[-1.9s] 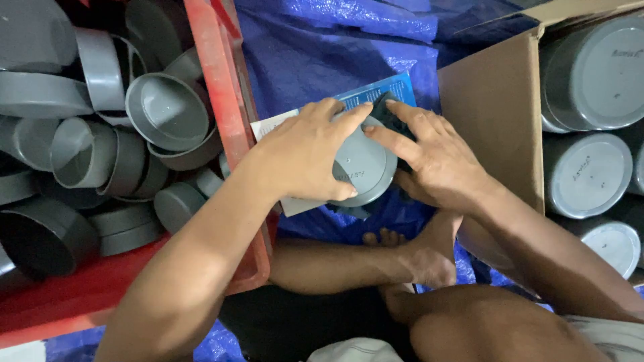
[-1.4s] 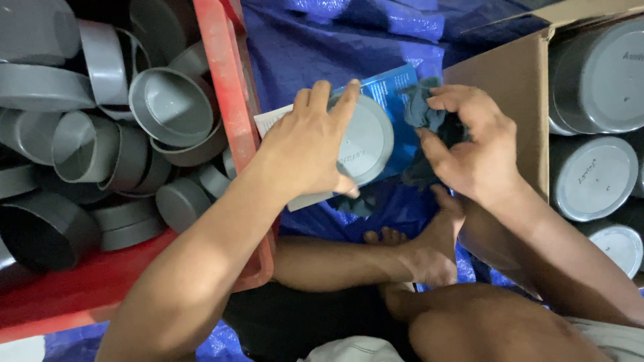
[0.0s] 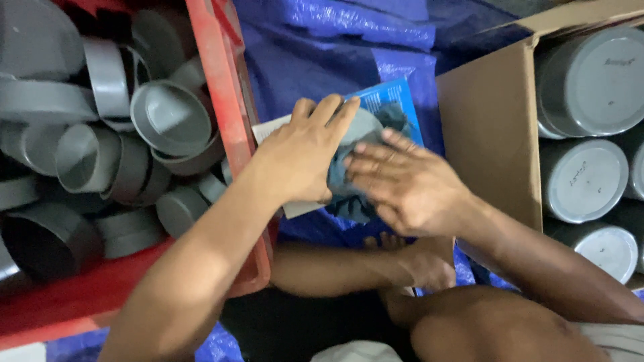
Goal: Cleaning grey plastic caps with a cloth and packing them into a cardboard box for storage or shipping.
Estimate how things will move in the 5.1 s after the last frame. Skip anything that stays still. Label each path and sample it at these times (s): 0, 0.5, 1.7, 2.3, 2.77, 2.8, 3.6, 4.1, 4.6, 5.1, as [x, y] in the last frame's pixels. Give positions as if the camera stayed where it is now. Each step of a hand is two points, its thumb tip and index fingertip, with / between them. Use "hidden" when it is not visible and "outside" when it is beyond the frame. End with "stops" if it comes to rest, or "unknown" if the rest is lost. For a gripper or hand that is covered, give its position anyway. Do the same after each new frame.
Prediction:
grey plastic cap: [352, 141] [345, 144] [356, 148] [513, 167] outside outside [629, 181] [628, 177] [634, 180] [628, 182]
dark teal cloth: [364, 171] [380, 135] [408, 130] stops
left hand: [322, 196]/[353, 102] [323, 164]/[352, 103] [361, 209]/[351, 83] [469, 233]/[517, 108] [590, 227]/outside [592, 227]/outside [585, 215]/[635, 153] [581, 211]/[622, 156] [575, 221]/[616, 163] [574, 220]/[613, 157]
right hand: [376, 205]/[350, 183] [350, 209]/[324, 179] [356, 206]/[366, 121] [481, 234]/[550, 141] [594, 239]/outside [596, 237]/outside [578, 228]/outside [577, 228]/outside [598, 234]/outside [594, 231]/outside

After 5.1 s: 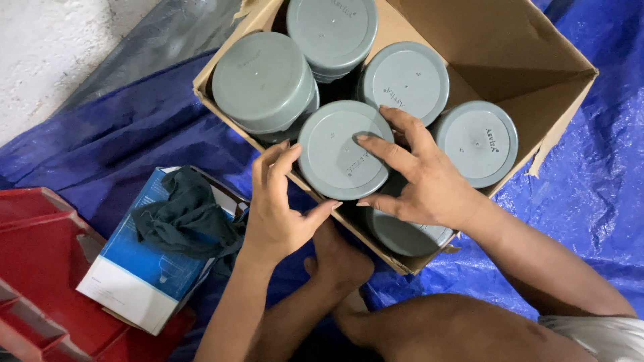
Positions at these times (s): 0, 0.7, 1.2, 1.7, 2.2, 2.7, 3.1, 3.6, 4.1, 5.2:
left hand: [339, 205]/[299, 148] [280, 160]/[265, 126] [274, 148]/[246, 117] [275, 129]/[254, 106] [281, 140]/[242, 107] [282, 146]/[233, 115] [239, 199]/[193, 173] [134, 326]/[73, 319] outside outside
right hand: [360, 204]/[362, 138] [356, 210]/[358, 133] [332, 177]/[325, 100] [296, 123]/[286, 77] [305, 138]/[296, 73] [311, 143]/[306, 75] [277, 165]/[241, 145] [159, 314]/[107, 285] outside/[22, 351] outside

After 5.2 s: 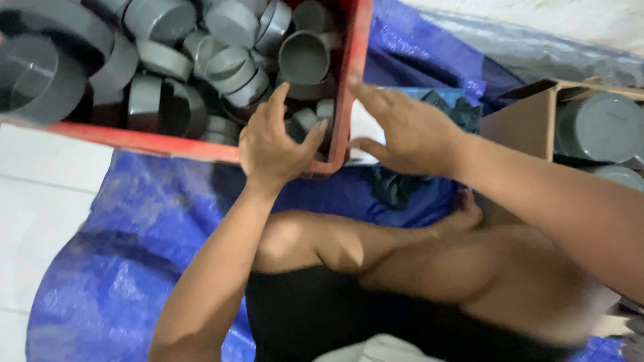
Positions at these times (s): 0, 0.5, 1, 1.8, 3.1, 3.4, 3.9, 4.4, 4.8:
left hand: [322, 124]/[283, 84] [307, 127]/[279, 93] [274, 128]/[260, 127] [294, 148]/[284, 163] [280, 138]/[272, 158] [300, 132]/[293, 144] [300, 125]/[290, 127] [348, 116]/[341, 108] [344, 112]/[335, 116]
right hand: [356, 146]/[353, 80] [318, 100]/[301, 66] [293, 124]/[284, 92] [300, 158]/[299, 141] [296, 178]/[302, 164] [307, 159]/[302, 138] [339, 131]/[331, 104] [356, 119]/[356, 83] [355, 121]/[352, 90]

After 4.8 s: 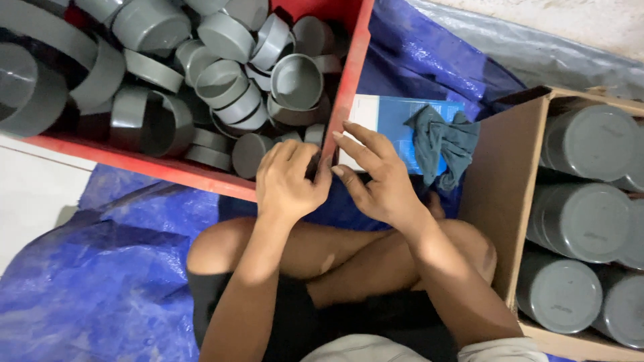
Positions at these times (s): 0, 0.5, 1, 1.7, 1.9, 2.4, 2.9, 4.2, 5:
grey plastic cap: outside outside outside outside outside outside outside outside [406, 87]
left hand: [325, 153]/[315, 156] [310, 148]/[298, 124] [218, 57]/[185, 12] outside outside outside outside outside [392, 135]/[417, 10]
right hand: [335, 166]/[333, 137] [304, 131]/[298, 101] [239, 63]/[231, 13] outside outside outside outside outside [405, 126]/[446, 63]

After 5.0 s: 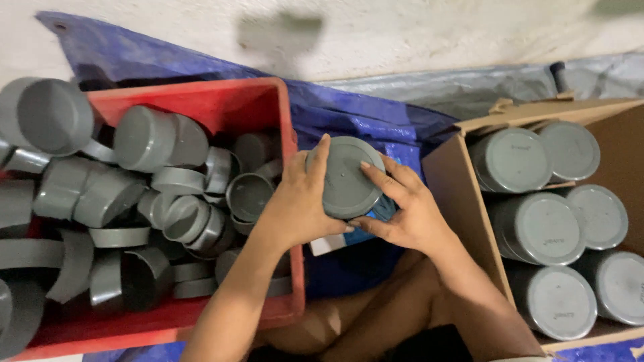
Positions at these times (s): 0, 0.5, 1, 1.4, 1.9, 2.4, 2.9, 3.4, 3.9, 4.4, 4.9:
dark teal cloth: [382, 206] [382, 206] [382, 206] [412, 202] [407, 204] [364, 204] [362, 198] [364, 194] [370, 210] [384, 197] [366, 192]
grey plastic cap: [345, 177] [356, 202] [365, 202] [374, 200] [360, 199] [357, 200] [352, 203] [356, 203] [360, 205] [367, 210] [359, 208]
left hand: [348, 231]/[325, 132] [353, 246]/[339, 170] [352, 250]/[349, 171] [357, 241]/[350, 170] [357, 242]/[356, 168] [355, 246]/[349, 167] [349, 236]/[346, 168] [351, 239]/[346, 168] [354, 242]/[366, 165] [355, 253]/[363, 171] [356, 239]/[346, 171]
right hand: [355, 221]/[364, 166] [383, 235]/[387, 174] [386, 237]/[397, 183] [411, 220]/[414, 183] [427, 198]/[425, 179] [373, 202]/[358, 189] [353, 223]/[352, 198] [352, 227]/[348, 212] [362, 231]/[347, 220] [389, 207]/[375, 193] [364, 210]/[360, 189]

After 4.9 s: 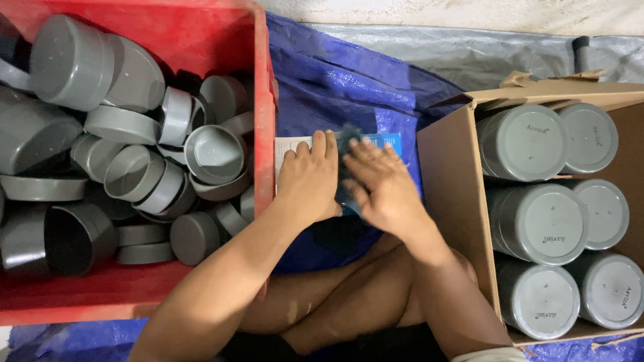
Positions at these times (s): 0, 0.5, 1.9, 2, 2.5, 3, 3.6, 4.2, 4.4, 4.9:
dark teal cloth: [350, 161] [349, 172] [346, 177] [348, 178] [354, 172] [348, 170] [344, 189] [347, 173] [345, 185] [351, 167]
left hand: [333, 214]/[329, 134] [331, 209]/[340, 131] [329, 213]/[341, 129] [329, 213]/[341, 129] [331, 208]/[337, 127] [331, 208]/[335, 125] [326, 194]/[350, 121] [323, 198]/[344, 121] [328, 212]/[344, 118] [326, 211]/[340, 130]
right hand: [345, 182]/[343, 157] [348, 181]/[344, 159] [355, 206]/[341, 155] [357, 202]/[341, 154] [360, 180]/[351, 145] [357, 178]/[350, 144] [337, 187]/[332, 157] [344, 186]/[337, 165] [341, 175]/[340, 144] [349, 180]/[341, 150]

